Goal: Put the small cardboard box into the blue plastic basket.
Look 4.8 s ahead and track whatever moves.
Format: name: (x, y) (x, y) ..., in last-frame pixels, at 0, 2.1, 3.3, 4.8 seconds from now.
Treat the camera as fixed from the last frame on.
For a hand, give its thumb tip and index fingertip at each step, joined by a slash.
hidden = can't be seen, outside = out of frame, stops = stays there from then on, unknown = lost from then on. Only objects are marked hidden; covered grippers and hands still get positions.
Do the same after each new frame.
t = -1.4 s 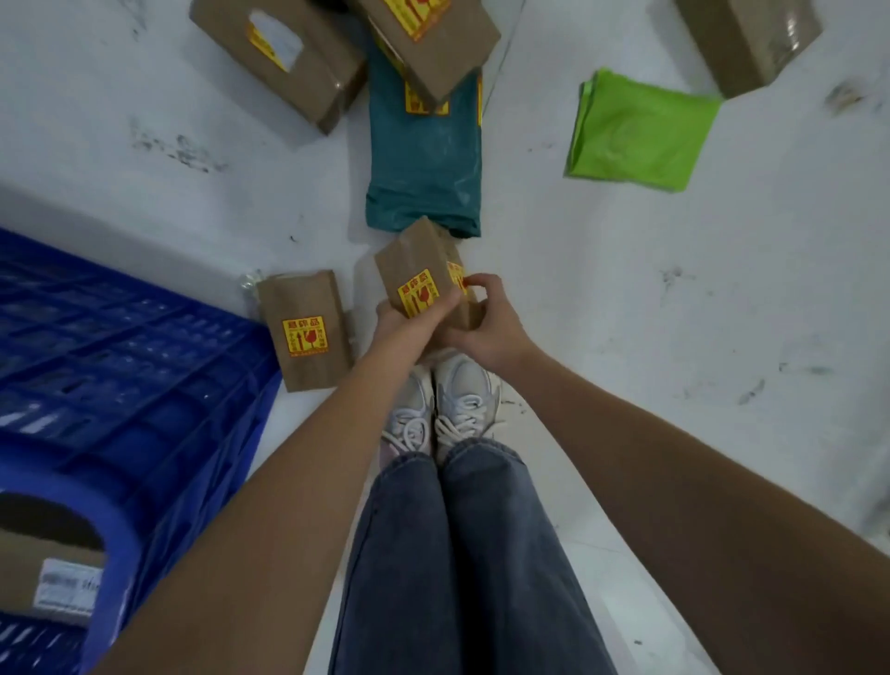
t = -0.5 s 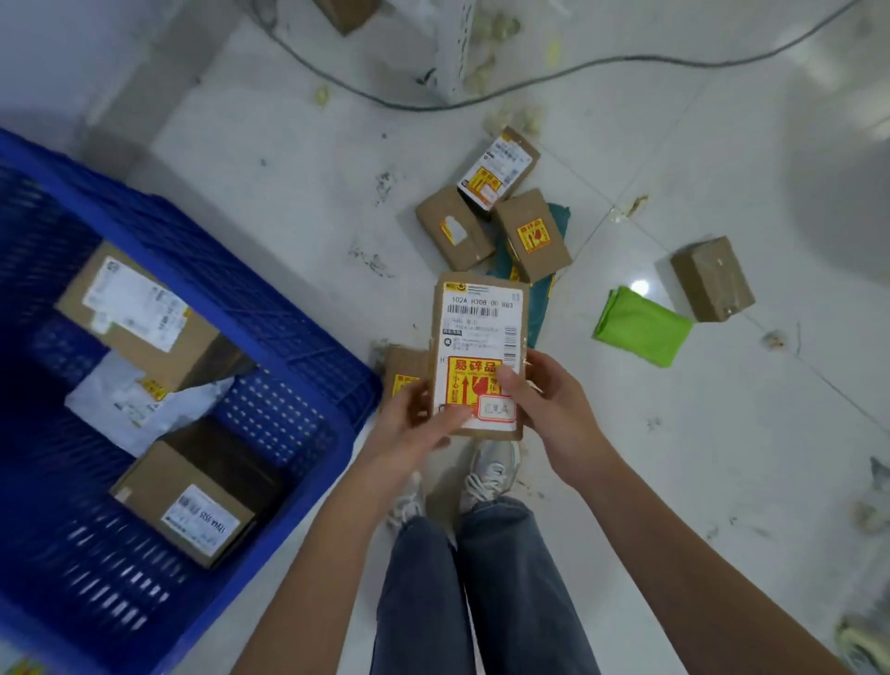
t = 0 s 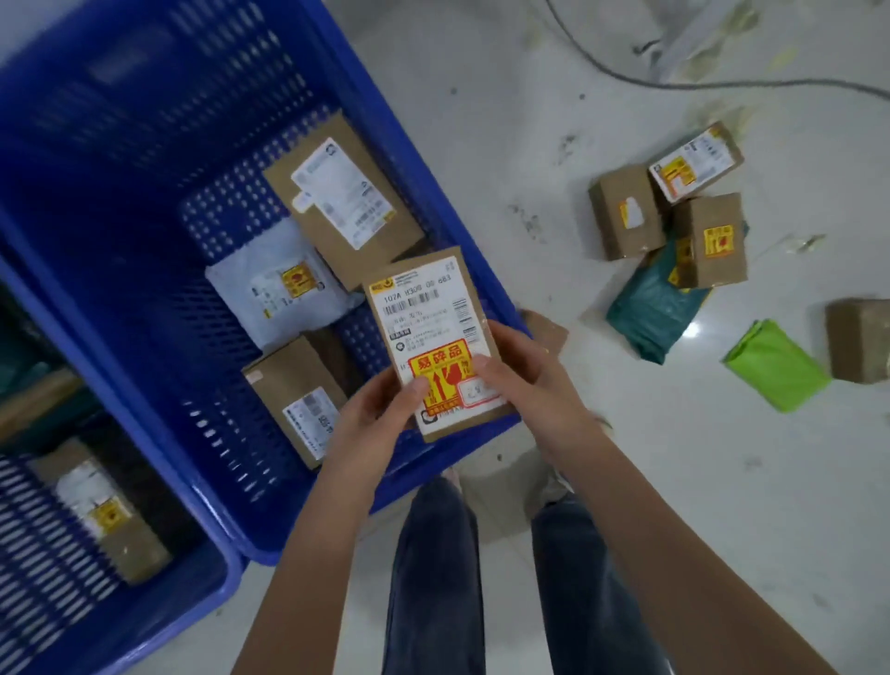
small cardboard box with fragile stickers: (438, 344) (443, 312) stops
small cardboard box with scribbled label: (545, 334) (545, 334) (535, 345) (391, 358)
left hand: (426, 376)/(427, 363) (508, 317)/(537, 310) (555, 371)/(513, 321) (382, 358)/(390, 370)
right hand: (465, 353)/(469, 320) (575, 350)/(557, 350) (548, 385)/(537, 378) (425, 346)/(424, 340)

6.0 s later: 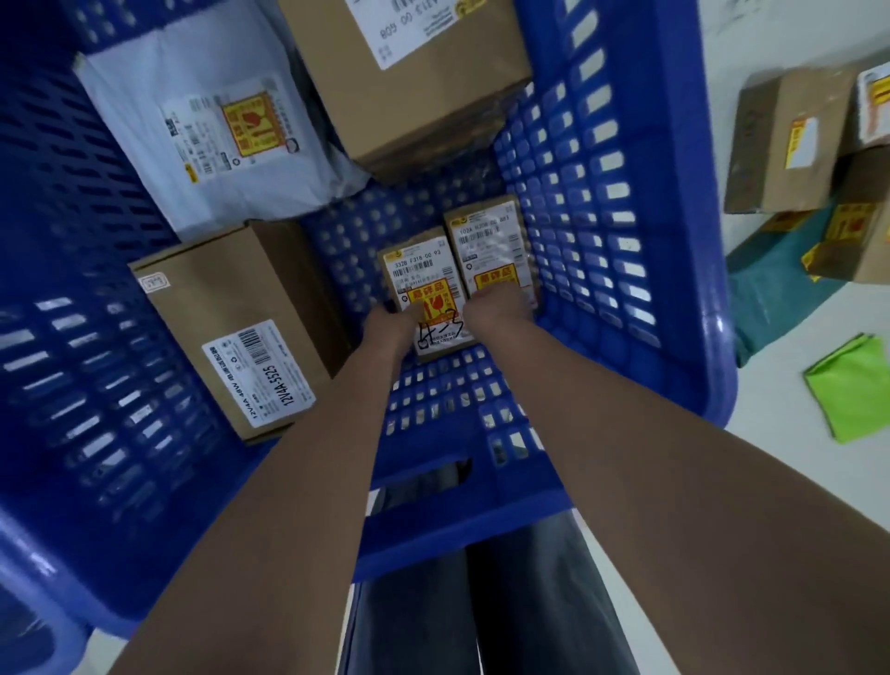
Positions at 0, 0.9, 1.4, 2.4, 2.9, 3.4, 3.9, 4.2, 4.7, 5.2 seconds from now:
small cardboard box with red-bordered tag: outside outside outside outside outside outside outside (450, 326) (499, 253) (496, 258)
left hand: (420, 305)/(398, 303) outside outside outside/(852, 231) outside outside (829, 547)/(702, 419) (455, 367)/(395, 320) (493, 301)/(466, 278) (483, 311)/(483, 322)
right hand: (477, 306)/(468, 315) outside outside outside outside outside outside (489, 349)/(481, 307) (508, 310)/(541, 283) (502, 326)/(519, 302)

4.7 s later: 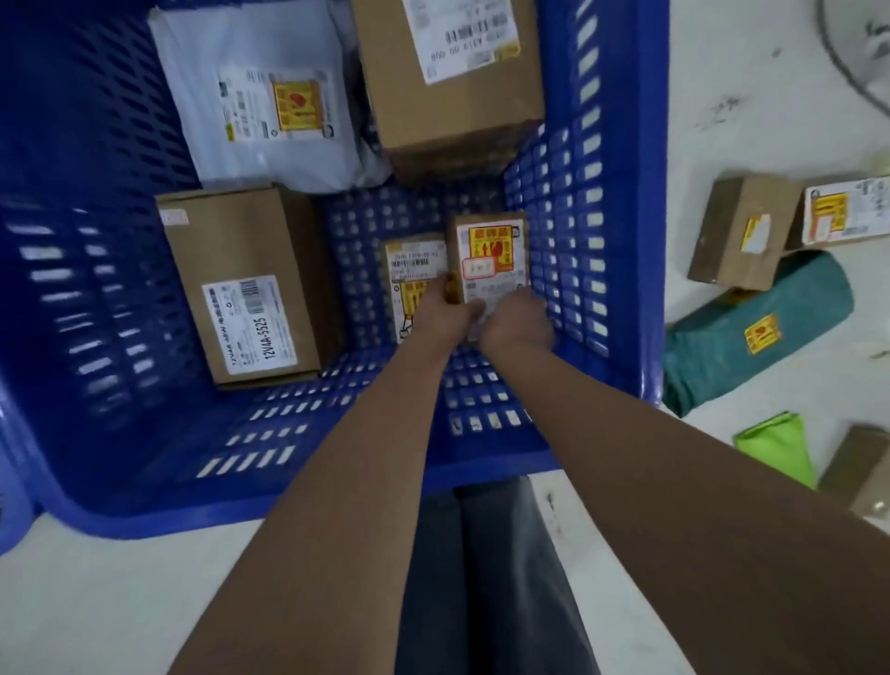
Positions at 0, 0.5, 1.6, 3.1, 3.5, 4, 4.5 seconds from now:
small cardboard box with white label and torn sticker: (745, 231) (745, 231) (745, 231) outside outside outside hidden
left hand: (478, 305)/(457, 281) (467, 309)/(465, 320) (768, 378)/(783, 392) outside/(878, 294) outside unknown
right hand: (489, 315)/(522, 300) (482, 325)/(500, 309) (833, 465)/(839, 471) outside/(881, 317) outside outside unknown

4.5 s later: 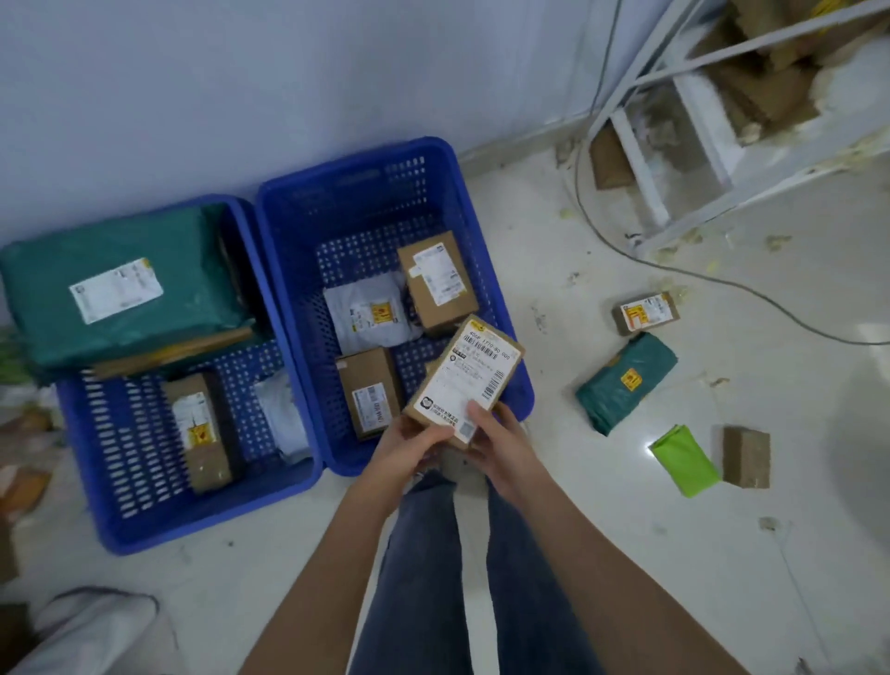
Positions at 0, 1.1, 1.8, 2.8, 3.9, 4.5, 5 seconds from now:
small cardboard box with white label and torn sticker: (464, 380) (440, 378) stops
small cardboard box with label and yellow sticker: (645, 312) (645, 312) (645, 312) (645, 312) (643, 308) (669, 340) (672, 348)
left hand: (452, 428)/(445, 415) (435, 386)/(426, 381) (424, 398)/(427, 400) (574, 336)/(573, 342) (636, 314)/(622, 307) (671, 338)/(647, 333) (672, 359)/(643, 345)
right hand: (467, 406)/(466, 397) (451, 383)/(457, 379) (451, 383)/(453, 386) (659, 414)/(660, 414) (639, 325)/(638, 329) (674, 359)/(671, 363) (707, 385)/(693, 381)

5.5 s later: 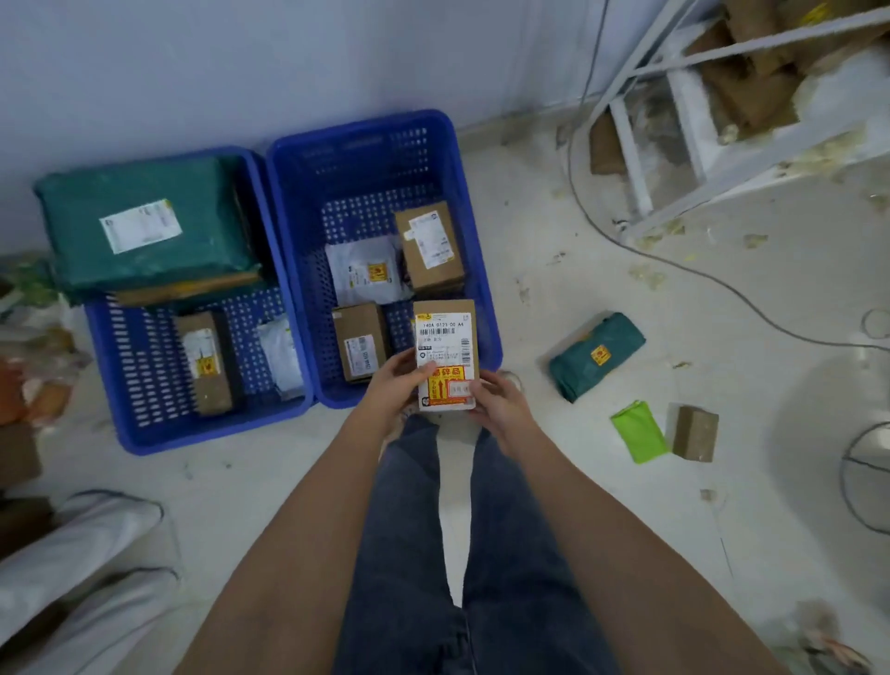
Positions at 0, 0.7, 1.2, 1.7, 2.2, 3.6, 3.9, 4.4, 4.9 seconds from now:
small cardboard box with label and yellow sticker: (445, 355) (445, 318) (463, 334) stops
small taped cardboard box with handwritten number: (695, 433) (695, 433) (695, 433) (695, 433) (695, 433) (695, 433) (695, 433) (694, 437) (737, 460)
left hand: (436, 364)/(420, 352) (437, 321)/(423, 316) (452, 338)/(442, 332) (442, 346)/(443, 345) (451, 302)/(460, 309) (691, 411)/(687, 414) (693, 415)/(690, 405) (699, 425)/(692, 421) (761, 444)/(731, 452)
right hand: (467, 384)/(473, 378) (449, 331)/(462, 313) (461, 352)/(466, 340) (460, 348)/(463, 343) (533, 354)/(530, 354) (715, 485)/(720, 484) (708, 464)/(698, 467) (707, 456)/(705, 463) (734, 466)/(752, 474)

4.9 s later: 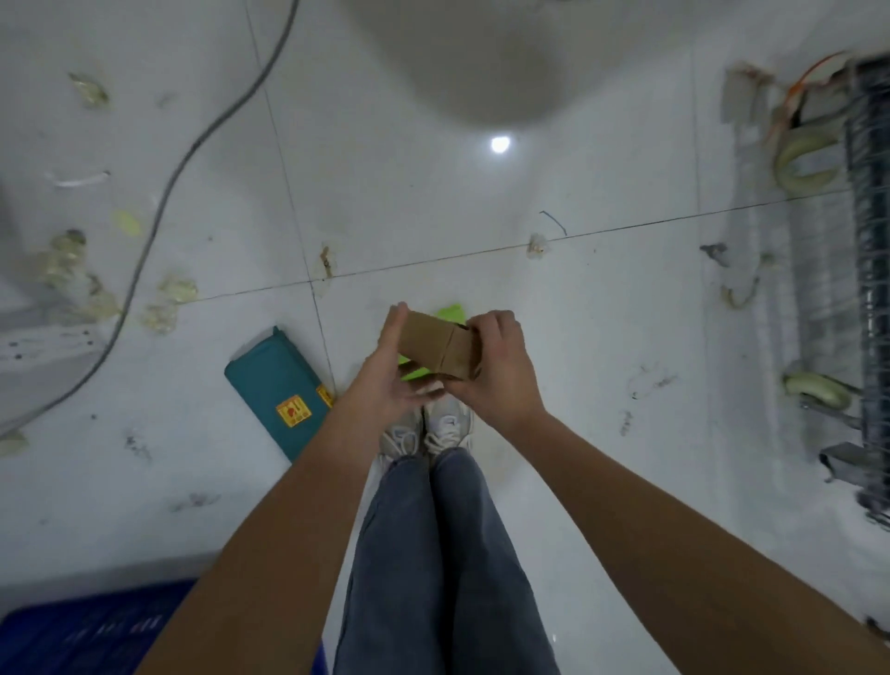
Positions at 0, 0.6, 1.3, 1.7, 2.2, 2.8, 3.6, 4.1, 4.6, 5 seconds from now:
small taped cardboard box with handwritten number: (439, 344) (427, 481) outside outside outside outside outside outside outside outside
left hand: (409, 304)/(430, 337) (420, 513)/(410, 470) outside outside outside outside outside outside outside (311, 589)/(310, 603)
right hand: (442, 380)/(466, 331) (446, 523)/(447, 488) outside outside outside outside outside outside (219, 674)/outside (413, 519)/(414, 529)

